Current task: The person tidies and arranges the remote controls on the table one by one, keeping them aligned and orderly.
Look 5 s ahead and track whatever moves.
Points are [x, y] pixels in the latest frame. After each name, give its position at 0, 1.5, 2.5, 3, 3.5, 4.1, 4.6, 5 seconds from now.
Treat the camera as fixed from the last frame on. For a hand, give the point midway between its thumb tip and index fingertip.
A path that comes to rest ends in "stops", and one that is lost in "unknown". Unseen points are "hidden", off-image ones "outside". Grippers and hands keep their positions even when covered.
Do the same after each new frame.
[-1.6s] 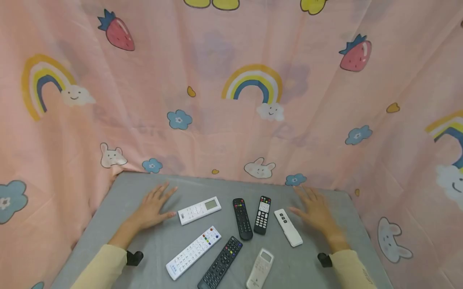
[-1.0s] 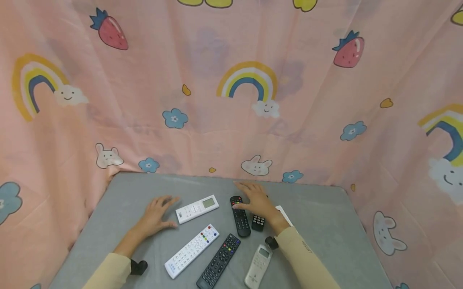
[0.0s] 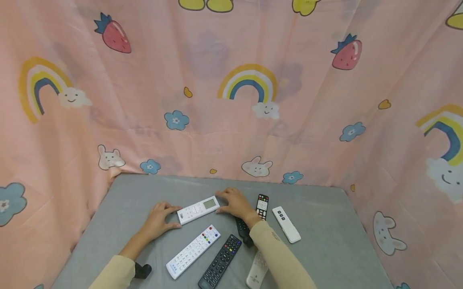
white remote with LCD screen: [198, 210] [198, 207] [195, 205] [192, 213] [189, 215] [191, 207] [193, 204] [192, 203]
left hand: [189, 216] [188, 212] [188, 216] [189, 215] [186, 225] [187, 217] stops
right hand: [222, 201] [221, 198] [219, 193] [217, 194] [213, 199] [214, 194] [213, 186] [209, 186]

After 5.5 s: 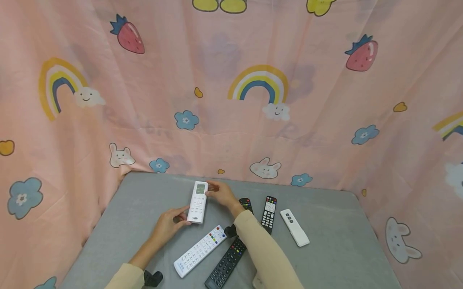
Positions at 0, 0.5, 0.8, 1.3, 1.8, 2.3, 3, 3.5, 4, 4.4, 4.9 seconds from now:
left hand: [197, 213] [195, 212] [196, 211] [197, 211] [196, 212] [196, 212] [224, 203] [244, 197] [249, 200] stops
right hand: [213, 186] [211, 185] [210, 186] [210, 187] [210, 187] [216, 182] [243, 194] [262, 216] [261, 224] [260, 228] [259, 228]

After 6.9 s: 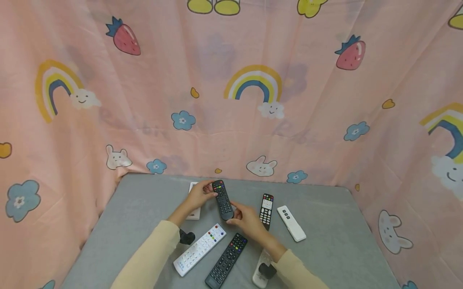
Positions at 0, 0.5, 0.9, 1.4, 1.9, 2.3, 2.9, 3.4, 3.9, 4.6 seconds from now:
short black rounded remote: [223, 200] [216, 199] [212, 199] stops
left hand: [223, 186] [218, 185] [215, 184] [215, 183] [215, 183] [215, 186] [216, 187] [216, 186] [217, 191] [194, 249]
right hand: [235, 210] [228, 208] [223, 209] [221, 207] [220, 207] [219, 209] [220, 210] [220, 210] [230, 208] [228, 228]

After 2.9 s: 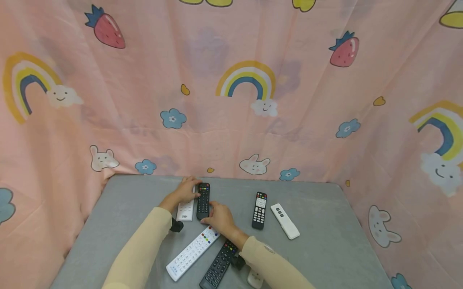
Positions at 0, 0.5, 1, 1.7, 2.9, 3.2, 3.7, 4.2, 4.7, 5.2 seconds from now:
long white remote with colored buttons: [193, 253] [193, 253] [193, 253] [195, 252] [196, 236] [204, 230] [214, 216] [217, 211] [218, 205] [218, 201]
left hand: [208, 187] [209, 186] [210, 192] [188, 252] [189, 251] [197, 246] [211, 236] [218, 228] [219, 222] [220, 217]
right hand: [213, 210] [213, 211] [224, 209] [222, 229] [222, 214] [227, 206] [233, 193] [234, 188] [233, 183] [232, 179]

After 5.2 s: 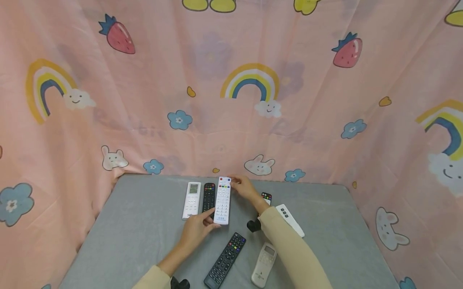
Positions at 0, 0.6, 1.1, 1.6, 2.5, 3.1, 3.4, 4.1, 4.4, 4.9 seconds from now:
left hand: [224, 216] [227, 215] [227, 215] [226, 217] [226, 218] [226, 218] [226, 218] [226, 226] [223, 250] [220, 272]
right hand: [236, 179] [235, 178] [235, 179] [234, 180] [234, 182] [234, 183] [234, 183] [239, 186] [244, 207] [246, 229]

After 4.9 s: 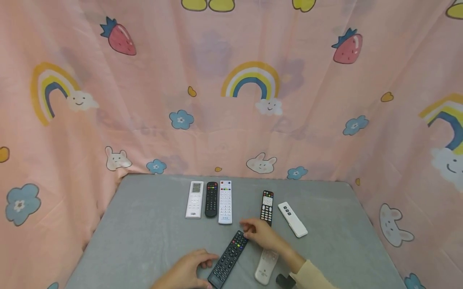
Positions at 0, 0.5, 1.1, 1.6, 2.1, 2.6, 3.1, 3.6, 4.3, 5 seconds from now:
long black remote with colored buttons: [229, 258] [228, 259] [232, 240] [234, 239] [235, 238] [237, 231] [237, 225] [238, 219] [241, 208] [241, 203]
left hand: [223, 270] [223, 273] [225, 255] [230, 253] [232, 252] [236, 246] [238, 239] [240, 233] [245, 221] [246, 215]
right hand: [249, 227] [248, 234] [253, 216] [253, 214] [254, 213] [254, 207] [252, 201] [251, 195] [251, 185] [250, 181]

